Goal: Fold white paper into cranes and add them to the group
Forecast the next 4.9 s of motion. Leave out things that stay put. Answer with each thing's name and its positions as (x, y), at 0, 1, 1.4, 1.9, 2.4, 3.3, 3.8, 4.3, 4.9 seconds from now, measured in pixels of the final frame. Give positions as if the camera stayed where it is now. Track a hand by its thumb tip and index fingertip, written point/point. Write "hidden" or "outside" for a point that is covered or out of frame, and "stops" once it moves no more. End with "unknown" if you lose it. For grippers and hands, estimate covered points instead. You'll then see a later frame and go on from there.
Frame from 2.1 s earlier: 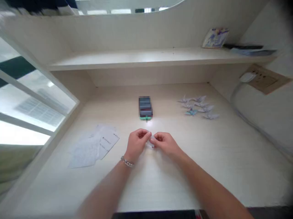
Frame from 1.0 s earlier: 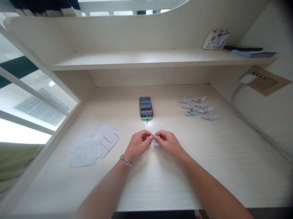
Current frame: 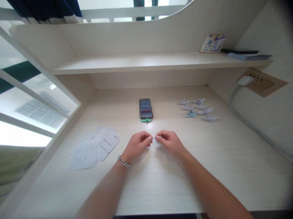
white folded paper: (154, 141) (153, 136) (152, 136) (151, 138) (151, 134) (152, 131) (153, 132) (153, 135) (153, 138)
left hand: (151, 138)/(153, 140) (154, 139)/(150, 133) (152, 139)/(149, 133) (150, 135)/(146, 128) (151, 137)/(147, 131) (152, 137)/(150, 130) (152, 137)/(151, 133) (151, 139)/(152, 137) (152, 139)/(148, 136)
right hand: (157, 137)/(156, 139) (153, 143)/(154, 141) (153, 143)/(153, 136) (154, 137)/(153, 137) (155, 136)/(155, 135) (156, 135)/(155, 129) (155, 136)/(156, 133) (158, 134)/(154, 137) (154, 138)/(156, 133)

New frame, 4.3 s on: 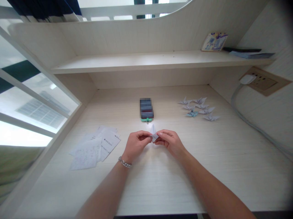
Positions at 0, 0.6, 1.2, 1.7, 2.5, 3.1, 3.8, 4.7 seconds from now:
white folded paper: (154, 135) (154, 138) (154, 138) (154, 137) (153, 138) (148, 136) (150, 138) (152, 137)
left hand: (152, 139)/(153, 137) (153, 138)/(149, 136) (153, 138)/(148, 131) (154, 138)/(148, 131) (153, 135)/(148, 128) (146, 131)/(141, 126) (147, 132)/(143, 127) (151, 135)/(148, 128)
right hand: (159, 134)/(155, 136) (156, 138)/(157, 132) (156, 136)/(157, 130) (155, 136)/(157, 131) (154, 138)/(155, 132) (152, 143)/(152, 136) (153, 139)/(155, 143) (153, 138)/(153, 139)

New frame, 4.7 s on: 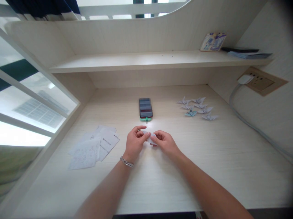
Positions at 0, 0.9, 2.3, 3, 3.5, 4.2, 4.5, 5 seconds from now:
left hand: (150, 134)/(147, 128) (152, 135)/(150, 134) (153, 137)/(153, 135) (152, 137)/(151, 135) (153, 137)/(148, 134) (153, 138)/(149, 131) (152, 136)/(148, 130) (151, 135)/(147, 129)
right hand: (152, 137)/(152, 138) (156, 134)/(153, 134) (156, 137)/(155, 135) (155, 138)/(156, 136) (155, 136)/(159, 133) (156, 135)/(158, 130) (155, 136)/(156, 130) (152, 140)/(154, 134)

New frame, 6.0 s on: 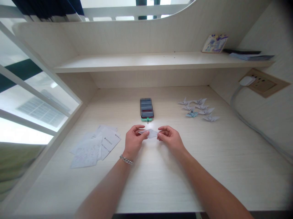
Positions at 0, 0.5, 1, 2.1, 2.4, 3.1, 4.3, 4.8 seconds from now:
left hand: (149, 133)/(145, 127) (150, 132)/(148, 127) (144, 128)/(144, 125) (152, 131)/(151, 127) (151, 131)/(152, 128) (153, 133)/(152, 131) (150, 133)/(150, 130) (150, 134)/(151, 133)
right hand: (157, 134)/(158, 131) (156, 136)/(156, 137) (157, 135)/(156, 137) (154, 130)/(152, 126) (153, 130)/(152, 128) (153, 132)/(152, 131) stops

